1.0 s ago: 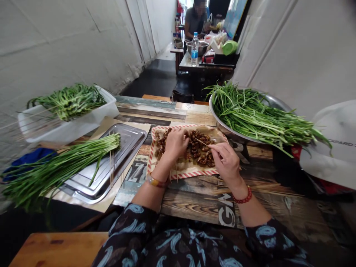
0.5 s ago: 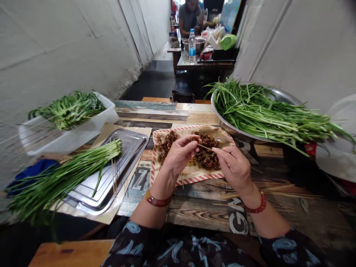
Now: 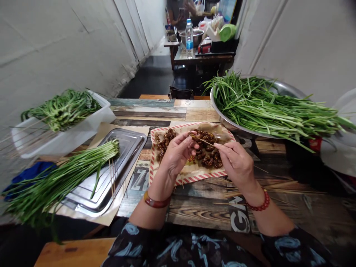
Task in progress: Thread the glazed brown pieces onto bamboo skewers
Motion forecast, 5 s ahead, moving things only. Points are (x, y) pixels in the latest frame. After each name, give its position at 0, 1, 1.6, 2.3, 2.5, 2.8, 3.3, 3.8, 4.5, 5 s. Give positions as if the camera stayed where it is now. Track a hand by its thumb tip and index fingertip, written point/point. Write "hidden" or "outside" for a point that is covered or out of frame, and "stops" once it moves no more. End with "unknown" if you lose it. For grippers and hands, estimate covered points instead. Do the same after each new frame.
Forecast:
bamboo skewer: (216, 146) (212, 148) (211, 148) (211, 149) (211, 150) (211, 148) (209, 149) (208, 148) (210, 150) (211, 151)
glazed brown piece: (193, 136) (192, 139) (194, 141) (197, 143) (197, 143) (196, 141) (198, 143) (199, 145) (204, 148) (205, 149)
left hand: (194, 138)/(196, 134) (191, 135)/(187, 138) (194, 136)/(189, 141) (196, 138)/(192, 142) (197, 138)/(192, 142) (196, 138)/(194, 139) (197, 140)/(193, 137) (198, 142)/(193, 139) (202, 143)/(197, 140) (208, 147)/(203, 144)
right hand: (222, 153)/(214, 144) (221, 155)/(211, 146) (220, 155)/(210, 147) (217, 156)/(209, 148) (216, 156)/(209, 149) (217, 155)/(210, 148) (216, 155)/(209, 150) (215, 155)/(207, 150) (215, 154)/(211, 153) (215, 154)/(214, 155)

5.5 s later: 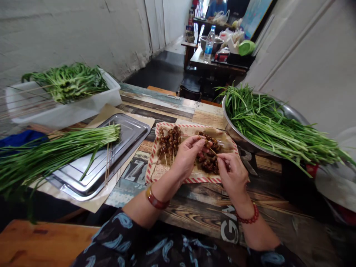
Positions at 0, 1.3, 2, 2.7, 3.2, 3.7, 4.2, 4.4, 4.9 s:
bamboo skewer: (214, 152) (222, 145) (221, 146) (217, 150) (215, 151) stops
glazed brown piece: (207, 145) (217, 143) (219, 146) (216, 149) (213, 151) stops
glazed brown piece: hidden hidden (204, 144) (200, 137) (197, 135) (197, 138) (199, 139) (199, 139) (202, 141)
left hand: (207, 141)/(206, 141) (202, 159)/(201, 160) (204, 147)/(207, 141) (200, 138)/(199, 136) (196, 134)/(194, 132) (199, 135)/(194, 134) (201, 137)/(196, 136) (201, 137)/(196, 136) (205, 141)/(202, 138)
right hand: (221, 160)/(217, 157) (228, 156)/(224, 149) (228, 157)/(223, 149) (224, 159)/(220, 150) (223, 161)/(218, 151) (222, 162)/(216, 151) (222, 161)/(216, 152) (222, 161)/(217, 151) (222, 160)/(219, 150)

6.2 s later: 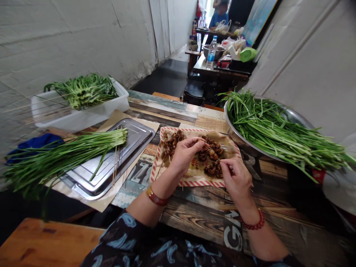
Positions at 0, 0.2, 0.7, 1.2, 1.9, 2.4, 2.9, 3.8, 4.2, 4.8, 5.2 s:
bamboo skewer: (215, 156) (215, 157) (215, 156) (217, 155) (214, 154) (214, 155) (214, 156) (223, 149) (221, 149) stops
glazed brown piece: (214, 156) (215, 157) (215, 156) (217, 155) (213, 154) (215, 156) (215, 157) (225, 151) (222, 151) stops
glazed brown piece: (206, 147) (207, 146) (208, 147) (214, 151) (209, 147) (211, 151) (211, 152) (221, 146) (218, 145) stops
glazed brown piece: hidden hidden hidden hidden hidden hidden hidden hidden hidden (207, 149) (199, 138)
left hand: (206, 143)/(206, 142) (206, 143)/(207, 143) (209, 145)/(208, 143) (217, 152)/(215, 147) (211, 146)/(213, 146) (202, 139)/(205, 133) (201, 138)/(201, 138) (213, 164)/(214, 163) (209, 170)/(209, 167) (210, 152)/(209, 147) (201, 142)/(199, 133)
right hand: (223, 163)/(221, 165) (222, 163)/(221, 165) (223, 163)/(220, 165) (224, 161)/(221, 162) (223, 162)/(220, 164) (222, 163)/(220, 164) (222, 163)/(220, 165) (233, 159)/(230, 158) (230, 159)/(227, 160) stops

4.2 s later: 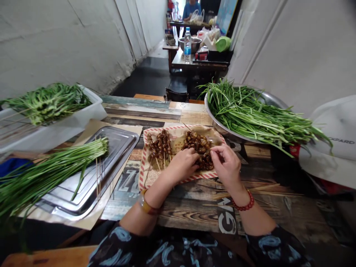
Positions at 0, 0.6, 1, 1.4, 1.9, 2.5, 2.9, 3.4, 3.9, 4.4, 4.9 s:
bamboo skewer: (204, 143) (204, 144) (203, 143) (201, 146) (200, 149) (200, 148) (200, 149) (199, 150) stops
glazed brown piece: (206, 145) (206, 147) (205, 146) (203, 147) (201, 150) (202, 149) (202, 150) (201, 151) stops
glazed brown piece: (201, 140) (201, 141) (200, 141) (198, 143) (196, 145) (197, 145) (196, 146) (196, 148) stops
glazed brown piece: hidden (191, 146) (180, 136) (174, 133) (172, 133) (169, 132) (169, 133) (172, 135) (174, 134) (176, 137) (179, 140)
left hand: (198, 166)/(198, 163) (193, 148)/(193, 143) (182, 140)/(180, 131) (174, 136)/(174, 128) (170, 134)/(169, 128) (167, 133)/(165, 128) (168, 133)/(165, 128) (171, 135)/(169, 130) (171, 132)/(174, 128) (174, 135)/(174, 134) (178, 137)/(178, 136)
right hand: (214, 151)/(211, 153) (214, 152)/(212, 153) (213, 153)/(211, 153) (211, 155)/(208, 155) (209, 156)/(206, 156) (210, 157)/(206, 155) (210, 158)/(206, 156) (209, 157)/(205, 156) stops

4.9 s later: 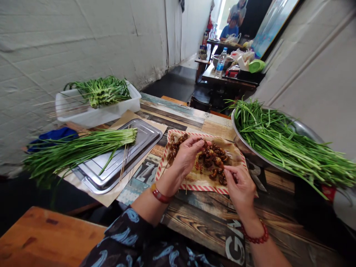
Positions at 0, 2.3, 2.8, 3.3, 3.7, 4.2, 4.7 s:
glazed brown piece: (214, 156) (216, 148) (214, 149) (213, 149) (209, 152) stops
glazed brown piece: (205, 145) hidden (204, 134) (205, 132) (200, 135) (200, 138) (203, 141)
left hand: (206, 142)/(204, 141) (215, 147)/(217, 145) (209, 143)/(209, 143) (213, 149)/(212, 146) (199, 135)/(202, 131) (200, 137)/(201, 137) (203, 139)/(204, 137)

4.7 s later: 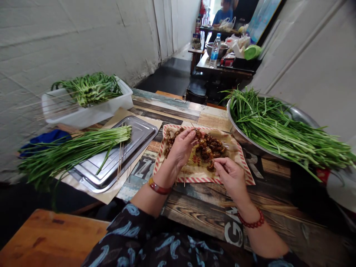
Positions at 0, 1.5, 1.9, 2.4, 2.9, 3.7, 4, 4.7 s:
bamboo skewer: (209, 152) (170, 149) hidden hidden hidden hidden hidden hidden
bamboo skewer: hidden hidden hidden hidden hidden (246, 186) (242, 158) hidden
left hand: (197, 132)/(198, 130) (200, 163)/(223, 163) (203, 128)/(214, 133) (202, 129)/(210, 133) (203, 132)/(211, 133) (220, 154)/(220, 151) (214, 158)/(212, 157) (215, 162)/(216, 162)
right hand: (215, 163)/(212, 162) (217, 161)/(215, 162) (247, 192)/(242, 191) (239, 193)/(237, 195) (245, 192)/(241, 190) (246, 189)/(242, 189) (247, 164)/(240, 159) (239, 148)/(231, 141)

